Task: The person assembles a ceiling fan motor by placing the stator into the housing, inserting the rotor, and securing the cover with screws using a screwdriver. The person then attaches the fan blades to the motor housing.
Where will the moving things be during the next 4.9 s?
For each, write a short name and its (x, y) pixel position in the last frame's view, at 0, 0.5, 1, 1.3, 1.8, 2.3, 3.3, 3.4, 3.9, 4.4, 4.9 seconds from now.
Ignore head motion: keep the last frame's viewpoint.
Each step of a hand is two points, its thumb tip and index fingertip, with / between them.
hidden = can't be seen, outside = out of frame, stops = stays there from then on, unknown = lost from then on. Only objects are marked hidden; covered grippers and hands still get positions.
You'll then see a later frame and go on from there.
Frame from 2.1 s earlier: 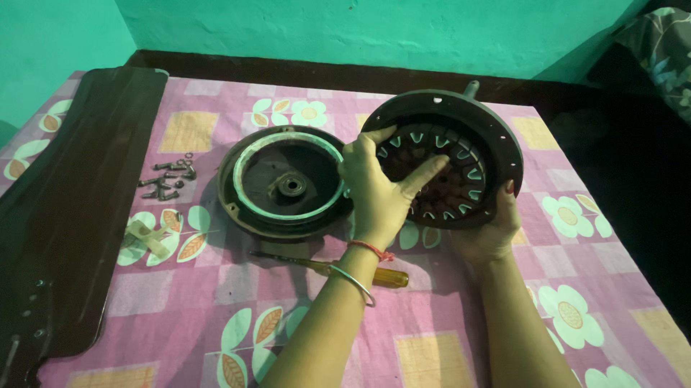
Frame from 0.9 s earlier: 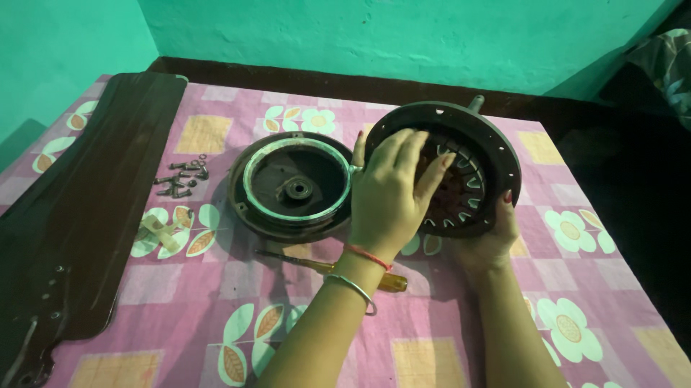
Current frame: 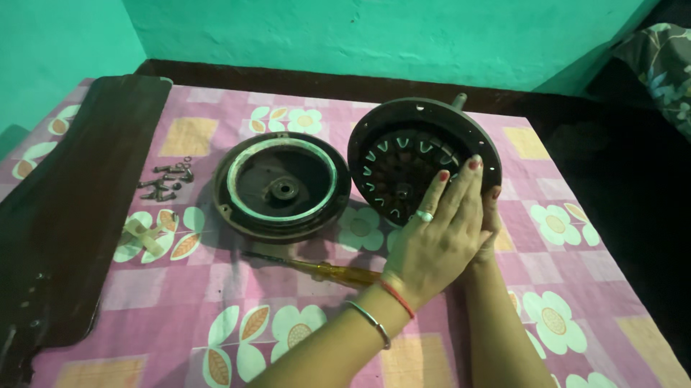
left hand: (485, 229)/(478, 173) (417, 239)/(449, 216) (390, 209)/(418, 138) (388, 199)/(408, 136) (421, 230)/(420, 145) (409, 212)/(442, 144) (447, 227)/(397, 126) (431, 230)/(415, 130) (443, 219)/(388, 129) (454, 190)/(362, 125) (375, 150)/(367, 129)
right hand: (500, 189)/(466, 163) (495, 192)/(454, 172) (498, 187)/(440, 153) (496, 188)/(439, 151) (493, 186)/(441, 153) (493, 188)/(447, 154) (492, 184)/(447, 158) (493, 186)/(447, 157) (491, 183)/(447, 158) (494, 184)/(445, 157) (490, 186)/(451, 155)

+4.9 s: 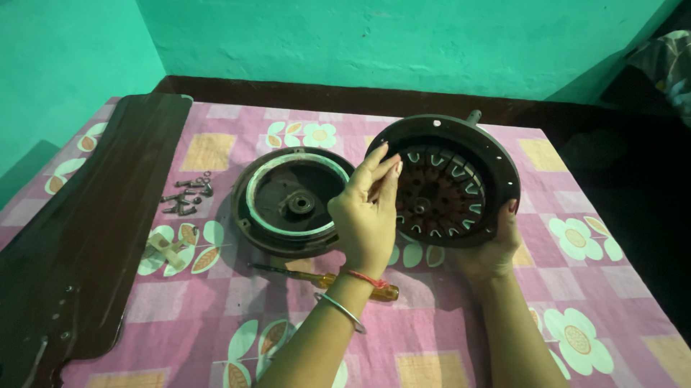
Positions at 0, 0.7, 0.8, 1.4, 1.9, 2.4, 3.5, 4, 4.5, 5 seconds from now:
left hand: (395, 167)/(388, 146) (454, 249)/(413, 153) (448, 246)/(413, 151) (473, 235)/(393, 152) (463, 242)/(405, 146) (474, 239)/(404, 150) (439, 198)/(374, 136) (295, 206)/(260, 179) (245, 210)/(224, 186) (238, 204)/(234, 186)
right hand: (513, 203)/(471, 170) (518, 202)/(467, 171) (518, 204)/(466, 170) (517, 203)/(471, 170) (519, 201)/(471, 169) (517, 199)/(465, 171) (520, 197)/(476, 174) (523, 214)/(558, 200) (329, 236)/(343, 206) (347, 231)/(344, 228)

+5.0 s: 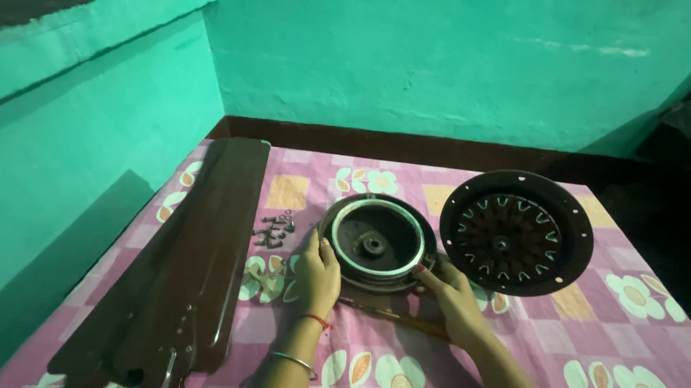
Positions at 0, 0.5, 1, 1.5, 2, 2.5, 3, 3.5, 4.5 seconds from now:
left hand: (324, 239)/(319, 223) (324, 244)/(320, 231) (326, 250)/(323, 233) (323, 242)/(320, 227) (319, 241)/(319, 228) (319, 241)/(319, 227) (320, 240)/(319, 227) (310, 235)/(319, 230) (322, 238)/(321, 234)
right hand: (420, 267)/(413, 264) (424, 263)/(416, 258) (429, 273)/(422, 269) (402, 278)/(412, 281) (374, 307)/(372, 281) (405, 297)/(405, 280) (378, 311)/(393, 289) (337, 293)/(342, 259) (366, 204)/(369, 199)

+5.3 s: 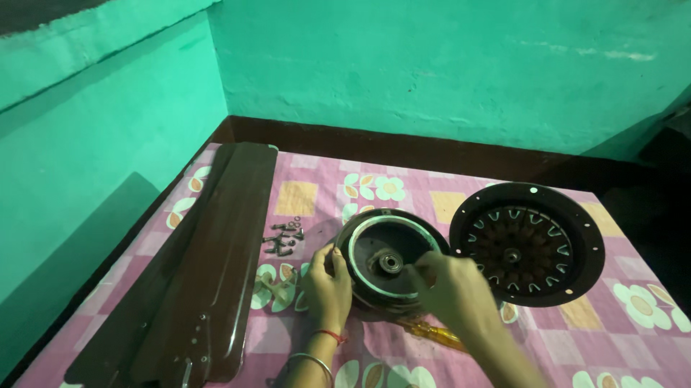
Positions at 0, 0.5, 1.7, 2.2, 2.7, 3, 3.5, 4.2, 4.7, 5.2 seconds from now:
yellow-handled screwdriver: (421, 329) (421, 329) (421, 329) (421, 329) (421, 329) (421, 329) (421, 329) (421, 329) (443, 333) (445, 289)
right hand: (408, 270)/(415, 269) (399, 325)/(395, 310) (405, 328)/(405, 294) (340, 305)/(345, 258) (348, 234)/(365, 200) (379, 239)/(420, 210) (312, 251)/(350, 226) (449, 284)/(463, 277) (475, 343)/(466, 325) (435, 287)/(434, 275)

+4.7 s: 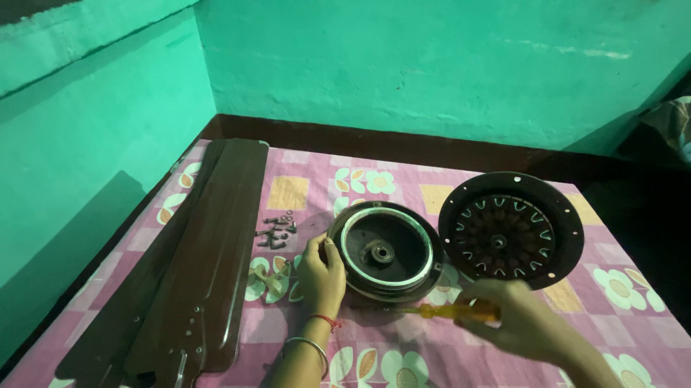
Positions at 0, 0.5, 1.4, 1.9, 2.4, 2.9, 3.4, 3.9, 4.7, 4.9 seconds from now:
yellow-handled screwdriver: (432, 310) (433, 266) (415, 190) (412, 200) (407, 201) (415, 193) (414, 202) (408, 203) (404, 205) (411, 203)
right hand: (462, 323)/(454, 307) (424, 270)/(423, 260) (406, 195)/(414, 197) (397, 212)/(409, 220) (401, 212)/(398, 211) (407, 203)/(403, 204) (403, 208)/(407, 214) (396, 208)/(399, 212) (397, 216)/(397, 215) (402, 207)/(404, 209)

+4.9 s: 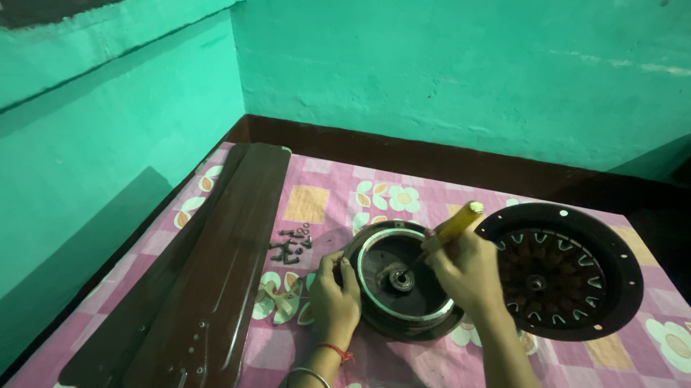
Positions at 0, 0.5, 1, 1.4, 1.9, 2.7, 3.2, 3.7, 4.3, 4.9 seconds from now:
yellow-handled screwdriver: (439, 238) (487, 263) (494, 306) (434, 381) (451, 381) stops
left hand: (346, 259)/(345, 253) (343, 262)/(344, 254) (343, 263)/(342, 257) (344, 262)/(342, 255) (341, 265)/(336, 252) (461, 336)/(452, 288) (564, 354)/(515, 283) (570, 352)/(487, 277) (561, 333)/(480, 272) (539, 316)/(508, 270)
right hand: (428, 239)/(431, 240) (466, 259)/(468, 253) (481, 318)/(492, 323) outside/(430, 370) (495, 330)/(516, 350) (654, 318)/(584, 284) (642, 311)/(582, 277) (604, 314)/(574, 290) (589, 270)/(559, 263) (591, 255)/(568, 258)

